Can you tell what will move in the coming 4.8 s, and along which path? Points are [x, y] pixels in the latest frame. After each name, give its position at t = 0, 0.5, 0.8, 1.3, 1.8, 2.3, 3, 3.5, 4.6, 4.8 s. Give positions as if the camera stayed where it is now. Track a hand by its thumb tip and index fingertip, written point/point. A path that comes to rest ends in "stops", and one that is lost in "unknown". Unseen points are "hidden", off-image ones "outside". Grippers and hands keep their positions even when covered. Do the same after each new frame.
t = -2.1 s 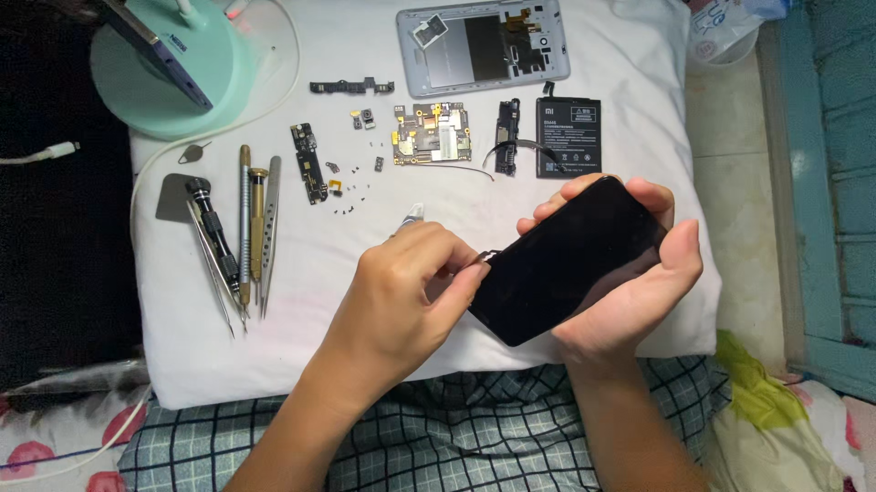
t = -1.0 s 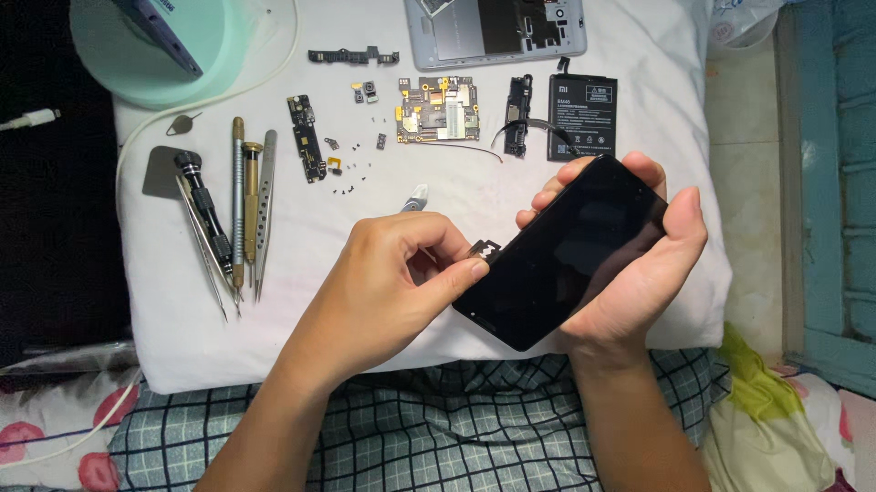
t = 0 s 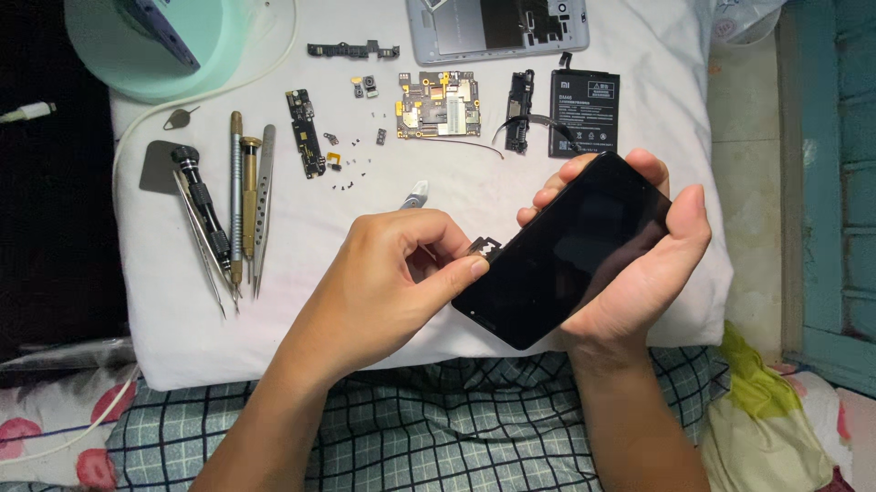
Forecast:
black phone screen assembly with metal frame: [561, 250] [562, 251] [563, 251] [572, 248] [558, 259] [560, 265] [566, 268] [568, 270] [535, 273] [535, 272]
double-edge razor blade: [483, 250] [483, 250] [483, 250] [491, 247] [501, 237] [499, 242] [501, 255] [503, 258] [482, 243] [483, 243]
left hand: [482, 271]/[468, 286] [482, 271]/[467, 286] [483, 271]/[469, 286] [482, 257]/[465, 281] [482, 238]/[480, 264] [493, 249]/[477, 276] [504, 269]/[478, 289] [506, 274]/[477, 292] [487, 263]/[464, 288] [489, 263]/[465, 287]
right hand: [689, 195]/[631, 169] [689, 196]/[633, 168] [691, 197]/[632, 170] [695, 203]/[640, 169] [670, 238]/[626, 200] [677, 229]/[634, 200] [676, 226]/[643, 204] [675, 225]/[647, 204] [639, 200]/[586, 180] [643, 201]/[586, 178]

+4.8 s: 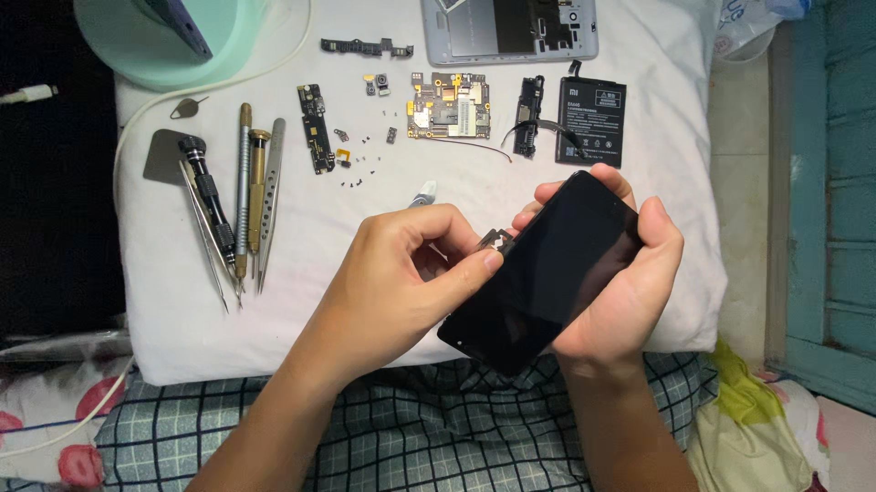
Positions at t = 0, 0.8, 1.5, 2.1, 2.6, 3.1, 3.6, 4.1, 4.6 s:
black phone screen assembly with metal frame: [542, 273] [536, 278] [548, 276] [579, 307] [493, 294] [484, 288] stops
double-edge razor blade: [494, 243] [516, 234] [518, 235] hidden hidden hidden hidden hidden hidden
left hand: [499, 263]/[475, 286] [500, 242]/[493, 259] [498, 249]/[490, 272] [528, 268]/[533, 245] [427, 263]/[441, 258] [424, 260]/[428, 249] [422, 260]/[425, 246] [407, 272]/[412, 246] [416, 267]/[412, 251]
right hand: [651, 207]/[597, 183] [633, 251]/[595, 219] [661, 247]/[608, 206] [562, 434]/[687, 290] [430, 325]/[456, 289] [428, 321]/[446, 286] [420, 321]/[441, 276] [418, 341]/[460, 263] [422, 363]/[463, 260]

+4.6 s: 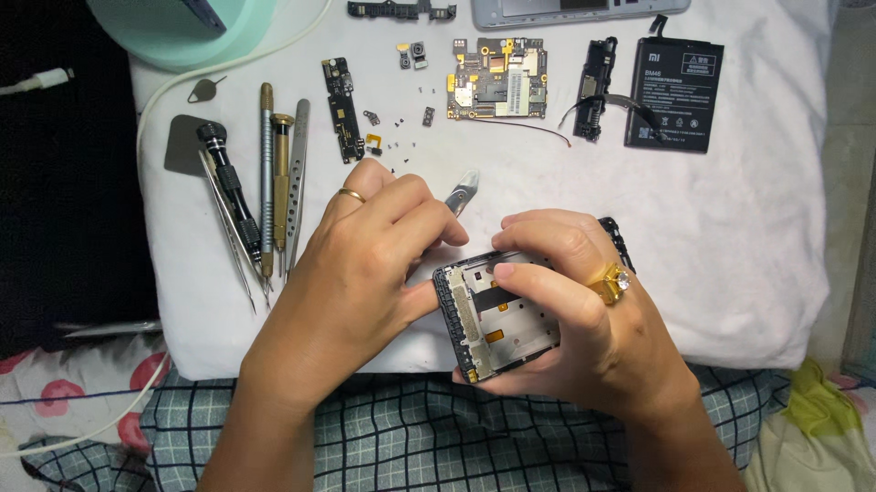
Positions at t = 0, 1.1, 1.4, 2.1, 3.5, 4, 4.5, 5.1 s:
black phone screen assembly with metal frame: [528, 301] [525, 296] [524, 295] [524, 294] [577, 305] [567, 297] [558, 290] [557, 293]
left hand: [454, 275]/[450, 259] [443, 282]/[451, 259] [449, 279]/[451, 260] [465, 290]/[453, 262] [526, 255]/[498, 292] [526, 255]/[500, 285] [524, 246]/[495, 284] [524, 249]/[484, 293]
right hand: [459, 386]/[511, 278] [479, 381]/[503, 273] [476, 375]/[503, 270] [473, 374]/[496, 274] [734, 288]/[610, 197] [724, 264]/[598, 201] [689, 224]/[576, 186] [667, 209]/[566, 187]

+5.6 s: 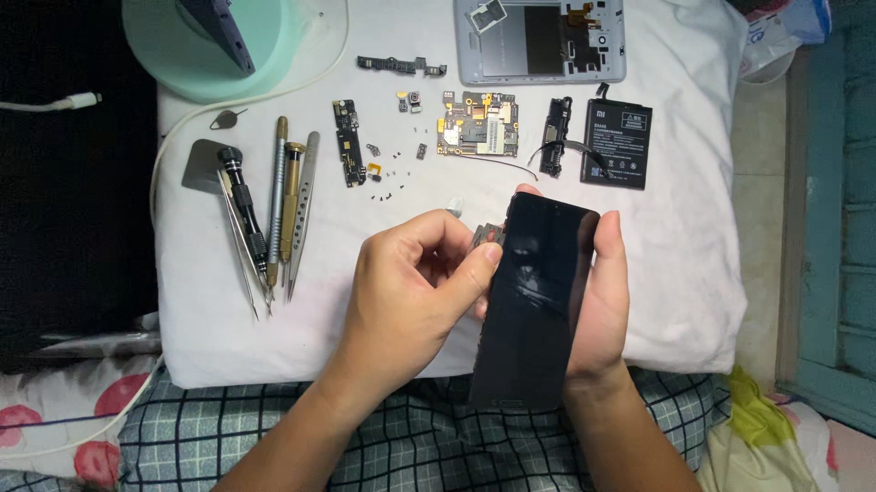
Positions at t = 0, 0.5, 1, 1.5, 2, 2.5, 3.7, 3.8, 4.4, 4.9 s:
black phone screen assembly with metal frame: [534, 301] [573, 290] [622, 273] [610, 269] [554, 259] [517, 208] [594, 253] [606, 263] [609, 270] [619, 272]
double-edge razor blade: [486, 239] [421, 203] [280, 128] [270, 140] stops
left hand: [495, 255]/[477, 285] [424, 216]/[404, 247] [273, 166]/[274, 151] [438, 226]/[428, 204] [447, 272]/[467, 276] [457, 246]/[442, 170] [516, 305]/[534, 305] [497, 304]/[525, 308] [499, 370]/[504, 375] [490, 358]/[505, 356]
right hand: [611, 220]/[525, 203] [633, 225]/[555, 180] [717, 216]/[632, 157] [730, 234]/[654, 154] [788, 297]/[642, 167] [545, 264]/[565, 173] [672, 245]/[593, 166] [695, 264]/[631, 159] [703, 268]/[633, 163] [685, 348]/[655, 208]

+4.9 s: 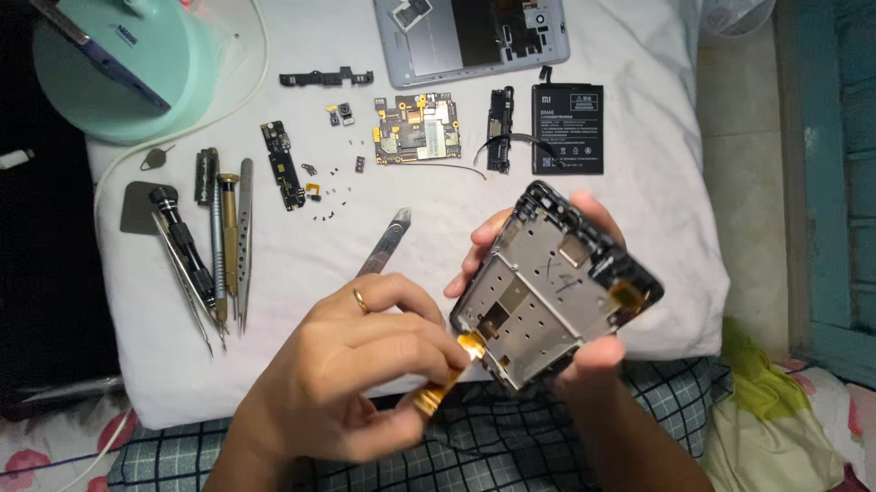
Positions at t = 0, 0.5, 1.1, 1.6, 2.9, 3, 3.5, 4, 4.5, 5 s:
black phone screen assembly with metal frame: [550, 284] [495, 300] [476, 346] [459, 350] stops
left hand: [430, 384]/[443, 382] [418, 354]/[410, 351] [366, 304]/[368, 272] [377, 313]/[386, 300] [376, 303]/[386, 299] [375, 303]/[388, 296] [373, 304]/[385, 301] [356, 285]/[394, 289] [357, 292]/[393, 295] [378, 293]/[396, 287]
right hand: [617, 363]/[585, 210] [435, 341]/[471, 265] [546, 310]/[410, 327] [515, 285]/[395, 327] [503, 274]/[393, 325] [502, 274]/[393, 326] [500, 273]/[394, 321] [502, 268]/[395, 307] [504, 270]/[400, 310] [506, 266]/[404, 315]

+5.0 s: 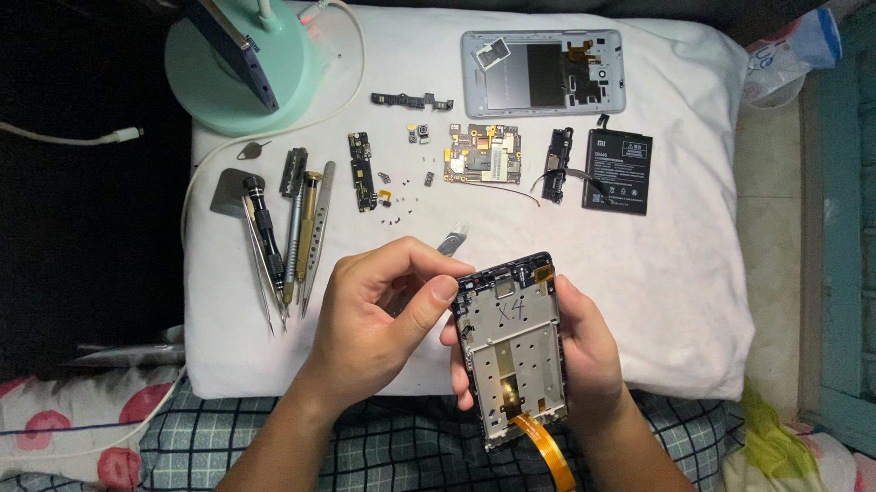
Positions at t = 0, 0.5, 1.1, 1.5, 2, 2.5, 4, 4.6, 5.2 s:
black phone screen assembly with metal frame: [509, 348] [509, 340] [518, 327] [531, 314] [533, 314] [530, 316] [535, 304] [507, 257] [530, 301]
flat metal pry spatula: [450, 243] [450, 243] [450, 243] [419, 281] [285, 197] [277, 185] [282, 211] stops
left hand: [454, 288]/[467, 286] [460, 283]/[450, 295] [428, 259]/[421, 264] [432, 294]/[406, 287] [280, 221]/[268, 231] [278, 212]/[261, 217] [493, 323]/[499, 262] [481, 294]/[476, 269] [535, 388]/[531, 311]
right hand: [557, 283]/[457, 317] [564, 286]/[457, 307] [576, 274]/[470, 282] [588, 264]/[483, 273] [594, 265]/[486, 270] [590, 265]/[477, 282] [611, 271]/[505, 257] [515, 290]/[524, 222] [585, 272]/[496, 273]

